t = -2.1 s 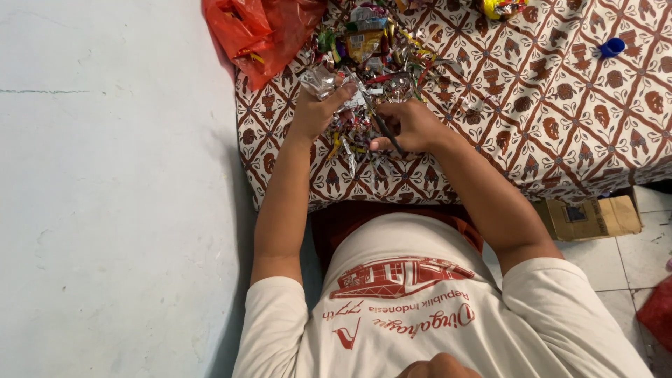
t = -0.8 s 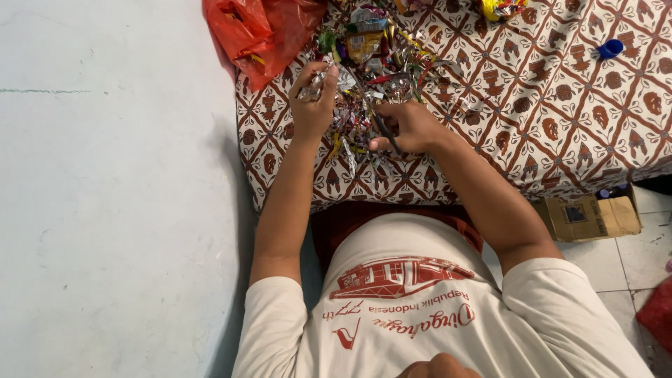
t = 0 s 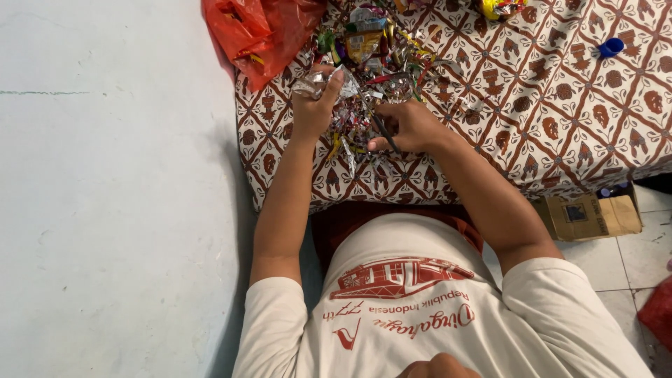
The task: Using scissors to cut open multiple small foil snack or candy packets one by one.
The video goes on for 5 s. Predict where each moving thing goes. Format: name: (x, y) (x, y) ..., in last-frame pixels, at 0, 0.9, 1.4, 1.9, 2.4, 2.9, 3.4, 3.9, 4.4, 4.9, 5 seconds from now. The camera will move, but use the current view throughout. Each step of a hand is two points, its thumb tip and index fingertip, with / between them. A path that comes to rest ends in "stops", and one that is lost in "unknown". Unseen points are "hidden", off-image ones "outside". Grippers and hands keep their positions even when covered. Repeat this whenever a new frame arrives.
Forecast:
left hand: (340, 78)/(340, 83) (343, 83)/(344, 80) (346, 87)/(346, 87) (342, 84)/(344, 81) (343, 87)/(343, 88) (351, 97)/(330, 108) (344, 83)/(344, 85) (340, 78)/(337, 81) stops
right hand: (370, 149)/(380, 134) (368, 144)/(378, 128) (367, 144)/(378, 126) (364, 141)/(378, 120) (370, 148)/(382, 133) stops

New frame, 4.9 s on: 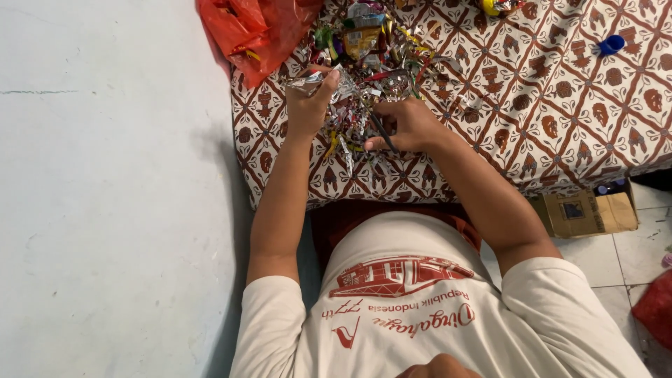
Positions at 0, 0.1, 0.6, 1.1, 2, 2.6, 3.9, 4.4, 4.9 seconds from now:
silver foil wrapper with red and black print: (317, 81) (316, 82) (323, 84) (325, 85) (327, 80) (327, 83) (334, 82) (338, 82) (343, 87)
left hand: (336, 75)/(338, 81) (334, 76)/(337, 81) (337, 78)/(339, 84) (346, 81)/(344, 88) (339, 69)/(339, 71) (341, 77)/(338, 79) (347, 78)/(340, 66) (349, 81)/(341, 74) (357, 88)/(350, 80)

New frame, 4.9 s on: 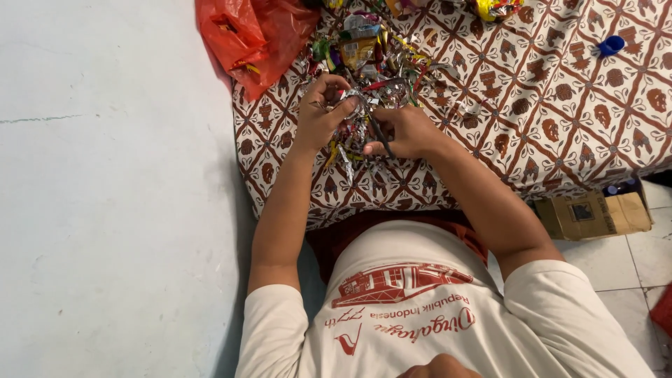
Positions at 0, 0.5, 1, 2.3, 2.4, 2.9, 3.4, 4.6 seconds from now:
black-handled scissors: (372, 118) (372, 117) (372, 117) (379, 108) (381, 107) (365, 125) (367, 122) (371, 117)
silver foil wrapper with red and black print: (340, 97) (340, 97) (341, 96) (344, 100) (343, 100) (329, 93) (330, 92) (333, 85)
left hand: (353, 97)/(347, 90) (354, 95)/(350, 89) (354, 97)/(343, 86) (355, 102)/(343, 89) (354, 100)/(341, 88) (342, 86)/(329, 82) (345, 92)/(332, 83) (341, 90)/(340, 105)

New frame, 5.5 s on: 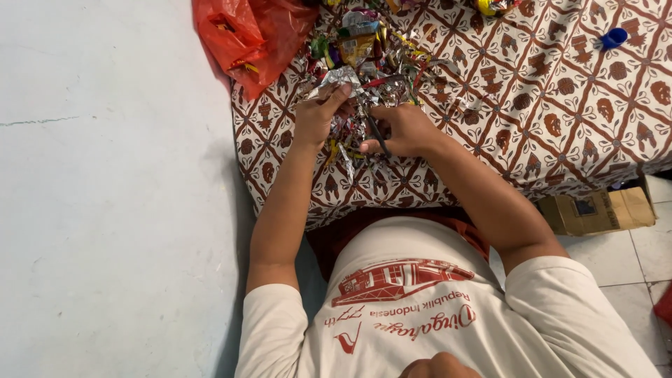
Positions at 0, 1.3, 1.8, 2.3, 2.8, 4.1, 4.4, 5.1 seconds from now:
black-handled scissors: (370, 118) (370, 116) (373, 113) (375, 108) (378, 109) (425, 64) stops
silver foil wrapper with red and black print: (337, 83) (341, 84) (348, 89) (346, 91) (334, 83) (367, 85) (367, 83) (366, 94)
left hand: (355, 88)/(350, 109) (355, 93)/(354, 109) (358, 98)/(356, 107) (359, 99)/(357, 108) (347, 89)/(327, 51) (353, 94)/(351, 69) (352, 94)/(352, 73) (353, 100)/(355, 97)
right hand: (361, 151)/(376, 135) (363, 150)/(378, 134) (364, 145)/(378, 130) (363, 141)/(376, 126) (362, 137)/(375, 124) (387, 94)/(393, 86) stops

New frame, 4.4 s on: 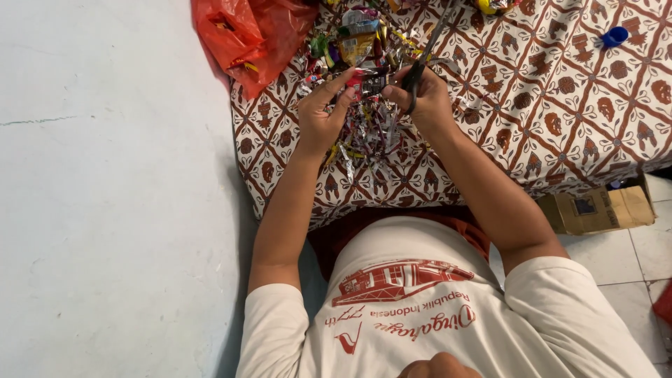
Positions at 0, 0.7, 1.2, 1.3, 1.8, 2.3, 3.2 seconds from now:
black-handled scissors: (422, 60) (420, 61) (399, 54) (397, 49) (400, 43) (404, 51) (405, 49)
left hand: (351, 92)/(351, 71) (352, 98)/(354, 95) (349, 90)/(354, 88) (346, 87)/(353, 90) (353, 87)/(357, 95) (362, 92)/(364, 91) (345, 81)/(353, 85)
right hand: (385, 89)/(394, 82) (385, 92)/(394, 84) (376, 93)/(383, 80) (373, 87)/(380, 75) (373, 83)/(379, 73) (379, 89)/(384, 79) (376, 82)/(387, 81)

